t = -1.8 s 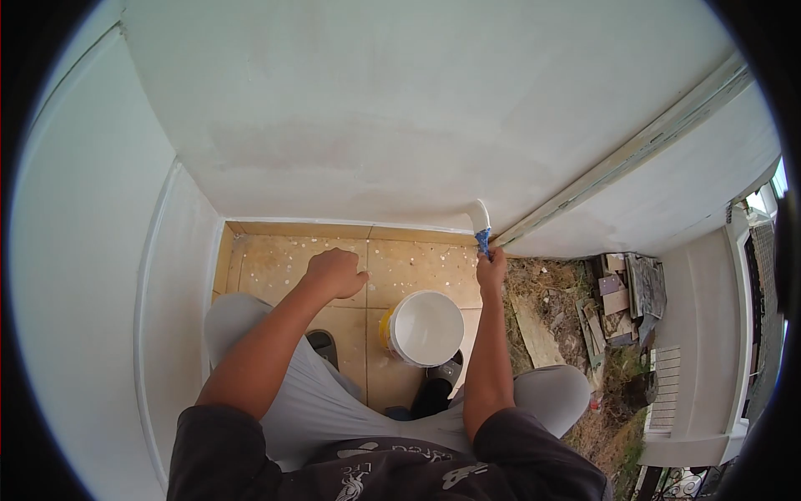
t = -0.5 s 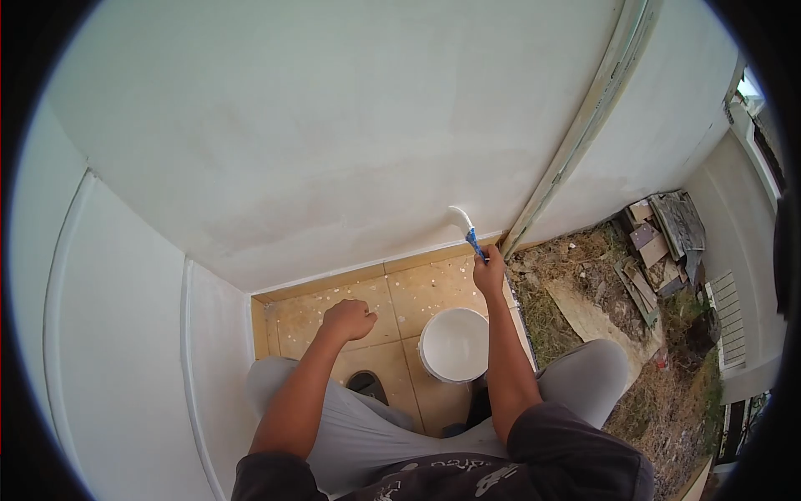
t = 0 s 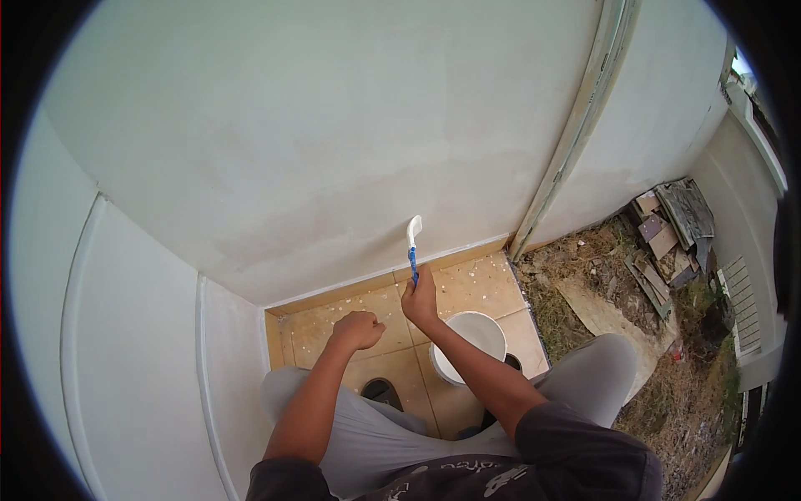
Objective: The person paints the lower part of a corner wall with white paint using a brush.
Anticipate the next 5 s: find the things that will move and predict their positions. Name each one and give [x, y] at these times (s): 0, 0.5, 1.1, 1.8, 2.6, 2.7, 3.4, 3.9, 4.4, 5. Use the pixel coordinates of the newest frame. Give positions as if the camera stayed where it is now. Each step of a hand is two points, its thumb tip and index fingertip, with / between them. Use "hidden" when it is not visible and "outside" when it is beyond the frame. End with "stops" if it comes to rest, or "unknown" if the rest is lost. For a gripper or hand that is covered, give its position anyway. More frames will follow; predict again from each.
paint brush with blue handle: [412, 250] [371, 260] [495, 229] [460, 234] [410, 261] [388, 271] [530, 229] [401, 273] [486, 250] [444, 256]
right hand: [412, 280]/[415, 273] [392, 281]/[392, 277] [488, 254]/[491, 251] [472, 254]/[474, 249] [419, 287]/[420, 282] [402, 296]/[403, 290] [527, 249]/[531, 245] [414, 299]/[415, 292] [493, 269]/[496, 265] [442, 282]/[446, 274]

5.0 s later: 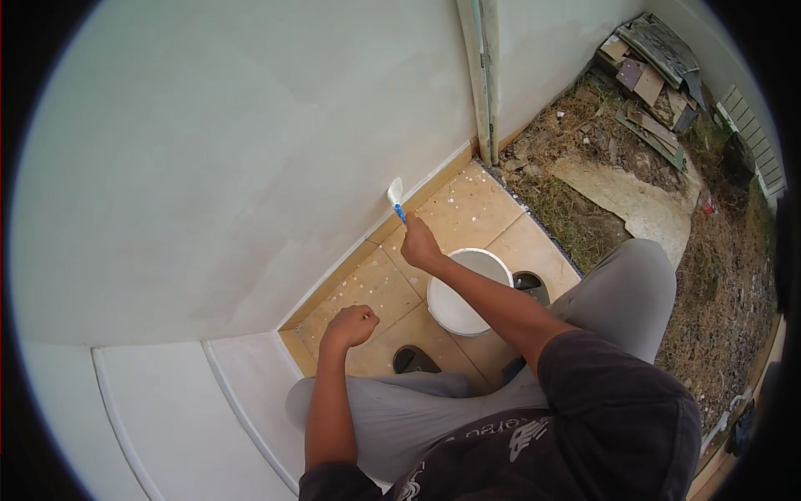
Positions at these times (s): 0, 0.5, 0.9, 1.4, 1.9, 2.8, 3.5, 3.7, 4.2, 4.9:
paint brush with blue handle: [398, 207] [345, 279] [444, 245] [467, 294] [470, 291] [471, 276] [479, 264] [482, 270] [500, 282] [511, 280]
left hand: [376, 320]/[371, 321] [376, 327]/[374, 328] [333, 320]/[320, 316] [317, 302]/[309, 306] stops
right hand: [410, 235]/[410, 225] [376, 284]/[371, 277] [469, 224]/[470, 220] [490, 291]/[489, 286] [488, 289]/[491, 288] [485, 260]/[483, 254] [496, 245]/[496, 242] [496, 251]/[498, 249] [507, 259]/[514, 257] [515, 256]/[523, 251]

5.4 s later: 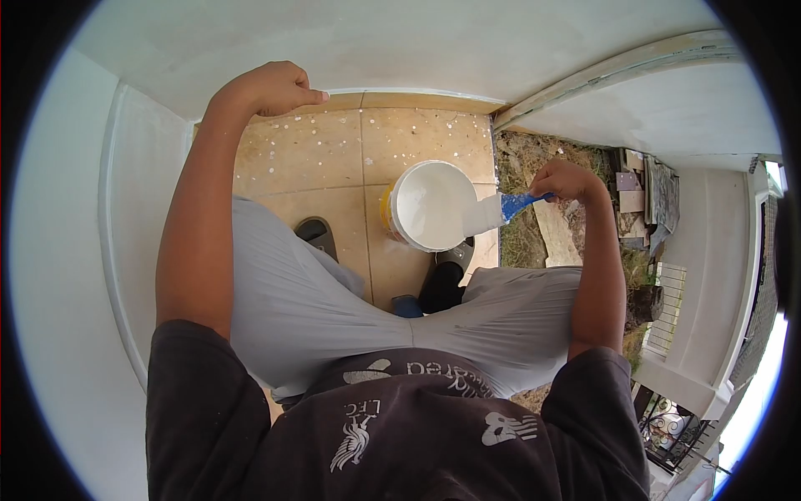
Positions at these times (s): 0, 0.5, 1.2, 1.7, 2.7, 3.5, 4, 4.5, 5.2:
paint brush with blue handle: [507, 207] [485, 211] [480, 213] [487, 200] outside [645, 62] outside [664, 77] outside
left hand: [327, 100]/[295, 100] [325, 100]/[296, 99] [327, 100]/[297, 102] [327, 101]/[298, 100] [336, 107]/[307, 104] [352, 113]/[320, 106] [399, 176]/[386, 153] [388, 174]/[360, 154] [388, 177]/[363, 161]
right hand: [534, 194]/[536, 198] [511, 205]/[504, 204] [501, 218]/[491, 214] [508, 204]/[496, 202] [616, 31]/[607, 19] [633, 90]/[640, 88] [349, 1]/outside [659, 101]/[662, 99] outside

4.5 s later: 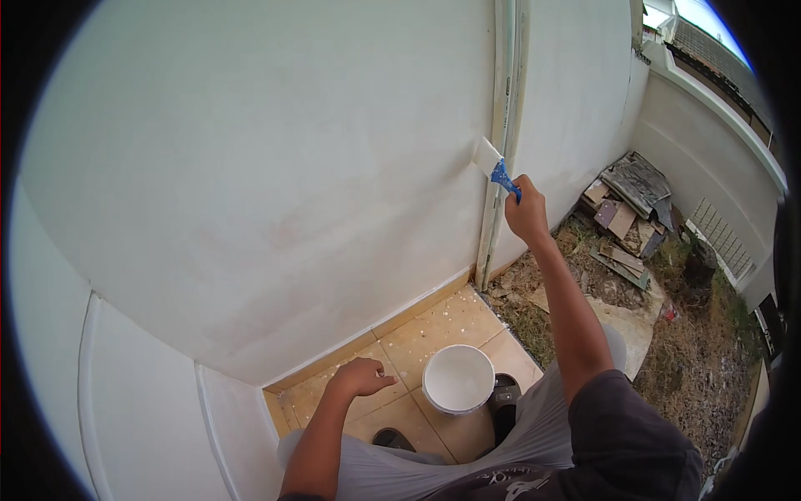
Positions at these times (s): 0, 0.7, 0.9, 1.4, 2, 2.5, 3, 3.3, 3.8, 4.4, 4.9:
paint brush with blue handle: [499, 173] [301, 235] [407, 177] [520, 129] [382, 174] [429, 148] [501, 117] [395, 146] [434, 167] [472, 156] [308, 257]
left hand: [397, 382]/[379, 377] [404, 382]/[387, 379] [400, 384]/[383, 382] [409, 383]/[390, 378] [422, 382]/[404, 377] [416, 383]/[398, 379] [418, 382]/[398, 378] [422, 379]/[403, 376] [410, 377]/[390, 377] [414, 381]/[396, 378] [422, 379]/[408, 375]
right hand: [511, 193]/[513, 188] [346, 263]/[342, 253] [438, 196]/[433, 190] [532, 157]/[531, 149] [391, 227]/[392, 204] [457, 163]/[454, 161] [507, 147]/[508, 143] [410, 199]/[411, 180] [462, 187]/[461, 185] [478, 191]/[480, 186] [360, 289]/[351, 277]

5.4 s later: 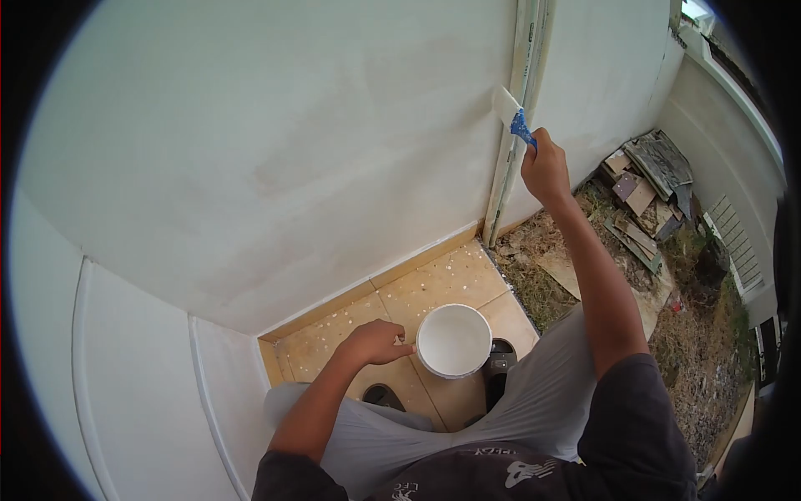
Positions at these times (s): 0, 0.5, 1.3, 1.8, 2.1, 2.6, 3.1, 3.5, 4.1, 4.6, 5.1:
paint brush with blue handle: [518, 123] [336, 202] [500, 144] [445, 154] [387, 186] [492, 138] [470, 114] [363, 164] [538, 72] [342, 125] [513, 79]
right hand: [531, 148]/[534, 145] [361, 244]/[359, 232] [516, 164]/[517, 159] [455, 191]/[458, 183] [415, 225]/[415, 217] [512, 161]/[511, 153] [478, 158]/[479, 150] [412, 186]/[405, 179] [543, 104]/[544, 101] [389, 158]/[386, 148] [537, 104]/[537, 98]

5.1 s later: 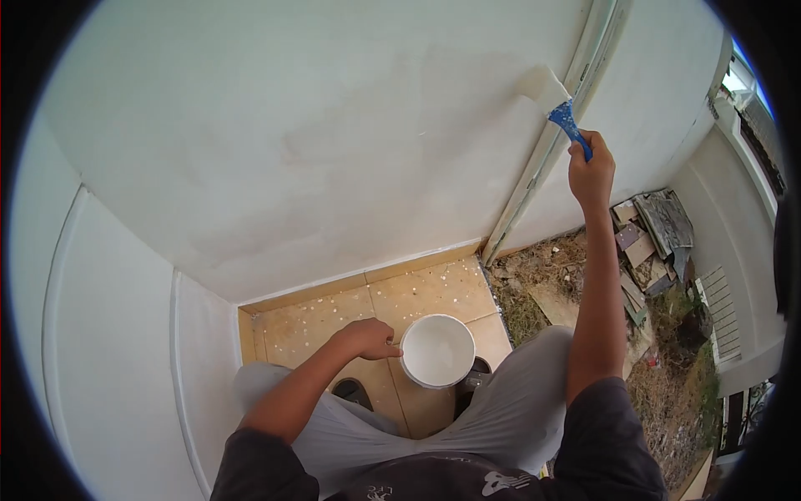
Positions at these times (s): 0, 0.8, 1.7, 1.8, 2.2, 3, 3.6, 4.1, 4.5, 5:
paint brush with blue handle: [561, 113] [433, 351] [444, 336] [446, 335] [459, 334] [467, 345] [476, 347] stops
left hand: [400, 354]/[384, 344] [333, 302]/[314, 305] [327, 302]/[310, 306] [327, 303]/[310, 307] [330, 303]/[312, 306] stops
right hand: [578, 142]/[578, 137] [453, 348]/[451, 346] [461, 325]/[458, 325] [464, 323]/[461, 323] [475, 317]/[476, 319] [476, 327]/[484, 326] [485, 324]/[497, 322] [490, 317]/[496, 318] [495, 329]/[490, 329] [497, 337]/[489, 335]

